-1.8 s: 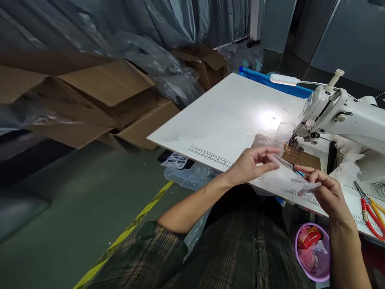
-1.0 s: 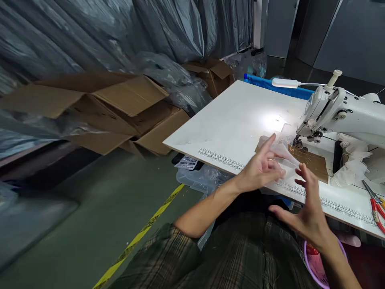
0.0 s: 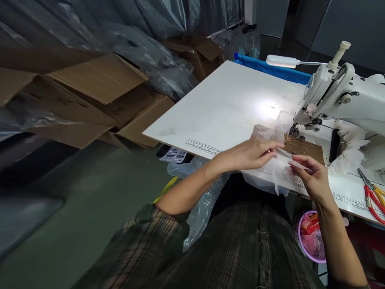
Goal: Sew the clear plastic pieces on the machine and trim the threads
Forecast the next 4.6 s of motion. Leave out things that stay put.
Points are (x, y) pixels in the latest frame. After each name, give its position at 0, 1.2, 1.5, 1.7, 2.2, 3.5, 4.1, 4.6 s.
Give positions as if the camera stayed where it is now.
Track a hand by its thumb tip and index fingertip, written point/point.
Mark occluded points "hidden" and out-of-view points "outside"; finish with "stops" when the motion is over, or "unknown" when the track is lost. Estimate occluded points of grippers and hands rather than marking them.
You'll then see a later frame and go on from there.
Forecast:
translucent white plastic piece: (282, 165) (281, 156) (282, 155) (282, 153) (285, 150) (284, 154) (287, 150) (288, 152)
left hand: (275, 157)/(283, 155) (291, 145)/(298, 135) (293, 147)/(297, 131) (291, 144)/(294, 127) (289, 142)/(293, 127) (288, 143)/(294, 129) (273, 149)/(278, 146) (269, 159)/(269, 161)
right hand: (290, 164)/(289, 159) (288, 146)/(289, 148) (291, 140)/(294, 144) (289, 138)/(294, 139) (291, 141)/(290, 135) (289, 140)/(292, 133) (297, 138)/(300, 132) (304, 138)/(306, 134)

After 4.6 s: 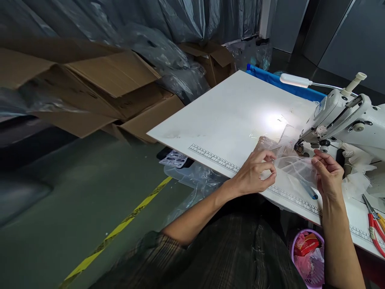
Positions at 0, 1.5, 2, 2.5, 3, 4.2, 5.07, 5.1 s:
translucent white plastic piece: (294, 169) (284, 161) (288, 164) (285, 161) (283, 158) (281, 156) stops
left hand: (273, 174)/(273, 176) (255, 152)/(254, 150) (261, 164)/(260, 155) (261, 154)/(259, 154) (257, 142)/(253, 132) (255, 141)/(244, 132) (256, 143)/(247, 135) (257, 143)/(248, 135)

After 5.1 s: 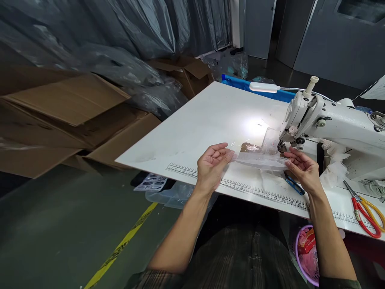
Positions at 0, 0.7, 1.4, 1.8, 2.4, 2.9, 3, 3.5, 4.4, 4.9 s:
translucent white plastic piece: (261, 161) (267, 162) (280, 169) (280, 170) (281, 171) (284, 169) (284, 167) (284, 166) (276, 166) (276, 166)
left hand: (235, 152)/(227, 145) (250, 150)/(249, 143) (289, 159)/(290, 147) (290, 160)/(290, 150) (289, 161)/(290, 153) (286, 163)/(289, 148) (280, 164)/(284, 149) (269, 164)/(272, 150) (245, 165)/(245, 144) (247, 167)/(244, 142)
right hand: (285, 162)/(288, 149) (288, 160)/(289, 150) (286, 165)/(284, 155) (287, 162)/(286, 156) (288, 162)/(286, 157) (290, 160)/(290, 159) (292, 159)/(292, 160) (296, 156)/(300, 161) stops

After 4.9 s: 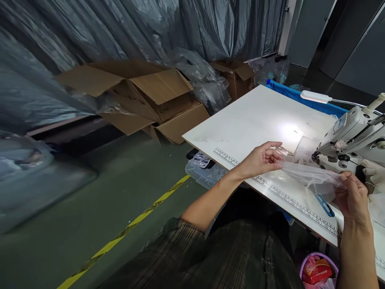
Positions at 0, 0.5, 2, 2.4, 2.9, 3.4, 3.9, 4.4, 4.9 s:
translucent white plastic piece: (312, 176) (310, 174) (299, 166) (299, 167) (299, 166) (310, 188) (308, 184) (291, 170) (270, 225)
blue thread snips: (324, 204) (324, 204) (324, 204) (324, 204) (324, 204) (324, 204) (324, 204) (324, 197) (329, 192)
left hand: (284, 169)/(284, 145) (285, 162)/(283, 146) (282, 149)/(273, 137) (280, 147)/(274, 137) (279, 147)/(275, 138) (323, 181)/(330, 167) (323, 173)/(329, 164) (296, 154)/(302, 150) (285, 212)/(296, 196)
right hand: (338, 175)/(340, 178) (337, 174)/(338, 178) (327, 170)/(324, 166) (327, 171)/(323, 168) (326, 172)/(318, 167) (322, 179)/(322, 176) (325, 175)/(321, 169) (322, 195)/(319, 188) (325, 192)/(327, 187)

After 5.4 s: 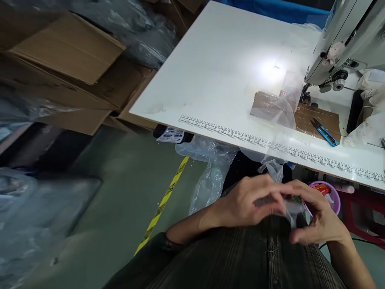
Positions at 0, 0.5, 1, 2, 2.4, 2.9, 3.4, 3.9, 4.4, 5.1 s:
translucent white plastic piece: (289, 209) (285, 182) (290, 180) (299, 181) (297, 181) (298, 183) (308, 186) (308, 186) (308, 186) (304, 179)
left hand: (286, 211)/(298, 192) (287, 188)/(287, 164) (289, 178)/(289, 164) (302, 180)/(301, 161) (301, 177)/(301, 159) (301, 180)/(303, 161) (284, 188)/(290, 170) (277, 183)/(280, 163) (277, 186)/(283, 184) (277, 175)/(269, 150)
right hand: (290, 242)/(277, 190) (286, 184)/(284, 178) (288, 182)/(289, 169) (298, 183)/(301, 166) (302, 179)/(303, 166) (303, 179)/(307, 169) (333, 181)/(336, 172) (336, 181)/(340, 173) stops

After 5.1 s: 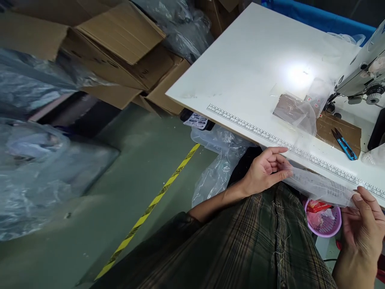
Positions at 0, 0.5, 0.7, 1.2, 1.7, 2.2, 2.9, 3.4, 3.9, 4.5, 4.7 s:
translucent white plastic piece: (319, 186) (325, 180) (327, 178) (329, 153) (336, 156) (338, 156) (339, 157) (342, 159) (344, 159) (340, 161) (338, 161)
left hand: (293, 176)/(288, 151) (301, 170)/(296, 139) (307, 163)/(305, 130) (323, 122)/(318, 98) (320, 130)/(322, 103) (324, 128)/(321, 113) (321, 128)/(323, 111) (323, 127)/(324, 109) (331, 131)/(328, 113) (336, 129)/(343, 101) (333, 128)/(343, 97)
right hand: (350, 192)/(358, 189) (357, 190)/(360, 185) (360, 187)/(363, 182) (365, 149)/(368, 145) (377, 156)/(376, 152) outside outside outside outside (384, 167)/outside (384, 167)/(384, 165)

